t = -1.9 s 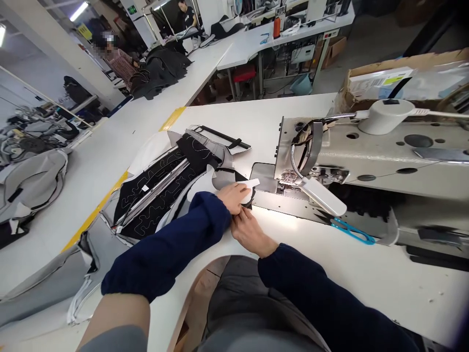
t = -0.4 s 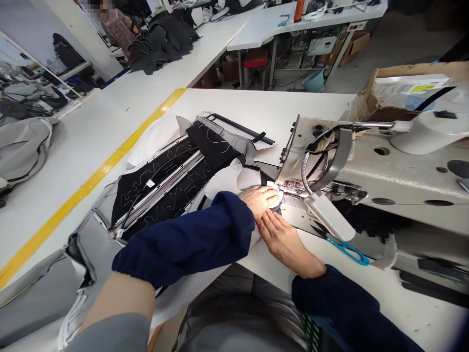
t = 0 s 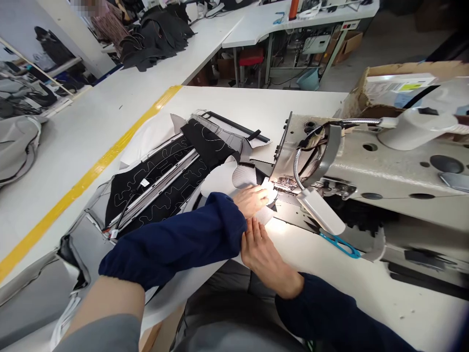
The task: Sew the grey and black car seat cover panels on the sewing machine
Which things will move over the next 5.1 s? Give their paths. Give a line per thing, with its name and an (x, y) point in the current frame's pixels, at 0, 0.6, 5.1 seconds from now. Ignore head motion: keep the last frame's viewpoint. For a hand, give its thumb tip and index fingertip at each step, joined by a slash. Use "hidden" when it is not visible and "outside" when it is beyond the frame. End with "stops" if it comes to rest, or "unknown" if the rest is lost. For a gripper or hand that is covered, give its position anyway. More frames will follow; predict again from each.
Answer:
grey and black car seat cover: (148, 198) (154, 195) (185, 159)
white curved sewing template: (270, 194) (269, 194) (235, 174)
left hand: (260, 203)/(264, 203) (270, 198)/(267, 202) (259, 206)/(261, 201)
right hand: (247, 245)/(244, 230) (254, 234)/(251, 225) (250, 225)/(245, 217)

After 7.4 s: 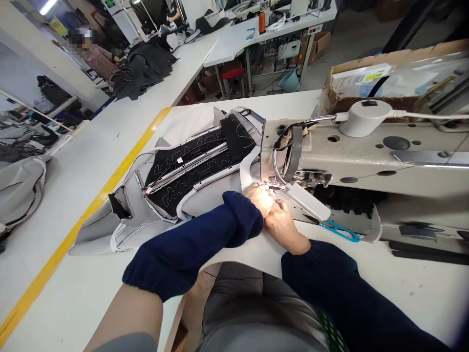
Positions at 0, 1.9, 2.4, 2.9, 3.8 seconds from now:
grey and black car seat cover: (187, 178) (152, 178) (154, 202) (160, 205) (173, 211)
white curved sewing template: (246, 176) hidden hidden hidden (259, 197)
right hand: (267, 212)/(260, 210) (187, 259)/(180, 241) (174, 259)/(174, 247) (196, 269)/(196, 270) (214, 320)/(200, 313)

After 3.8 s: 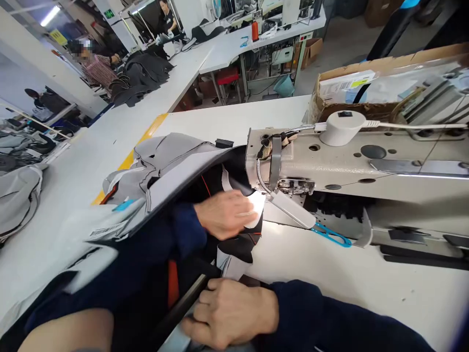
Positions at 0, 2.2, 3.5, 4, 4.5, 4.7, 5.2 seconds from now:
grey and black car seat cover: (161, 220) (181, 218) (185, 220) (182, 211) (187, 214) (189, 215) (190, 222)
left hand: (239, 217)/(248, 209) (261, 208)/(260, 210) unknown
right hand: (201, 333)/(187, 325) (261, 219)/(255, 215) (261, 216)/(256, 214) (273, 220)/(257, 217) (265, 217)/(256, 217) (266, 219)/(256, 220) unknown

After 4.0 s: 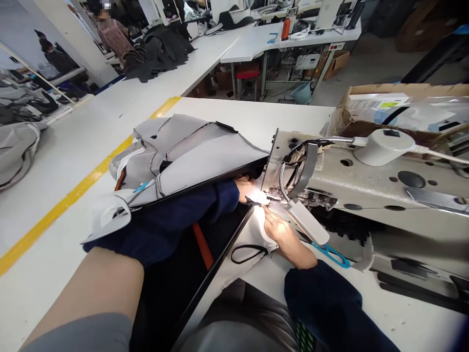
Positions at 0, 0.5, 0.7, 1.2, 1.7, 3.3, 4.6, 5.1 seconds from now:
grey and black car seat cover: (183, 200) (188, 205) (190, 207) (190, 214) (189, 218) (187, 216) (199, 223) (201, 228)

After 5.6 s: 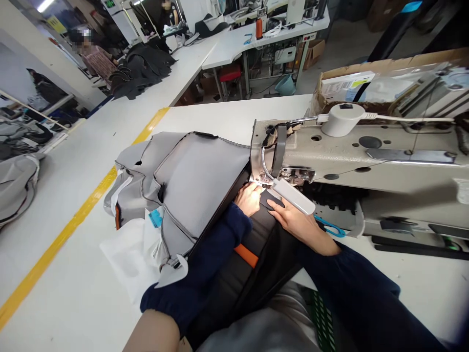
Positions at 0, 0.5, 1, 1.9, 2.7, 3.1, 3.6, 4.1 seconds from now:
grey and black car seat cover: (204, 223) (204, 220) (201, 220) (201, 189) stops
white curved sewing template: (256, 187) (257, 188) (250, 192) (231, 183) (255, 185) (258, 188) hidden hidden
right hand: (273, 212)/(269, 201) (271, 209)/(269, 201) (273, 206)/(269, 197) (262, 211)/(264, 202) (261, 209)/(260, 199) (262, 208)/(262, 203) (263, 204)/(264, 199) (244, 259)/(238, 235)

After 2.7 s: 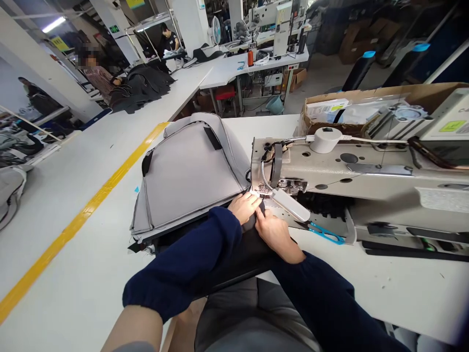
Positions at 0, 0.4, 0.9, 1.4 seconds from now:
left hand: (250, 208)/(259, 201) (259, 209)/(259, 210) (261, 204)/(261, 206) (256, 204)/(256, 205)
right hand: (259, 218)/(257, 208) (260, 217)/(259, 212) (261, 212)/(262, 208) (245, 267)/(238, 244)

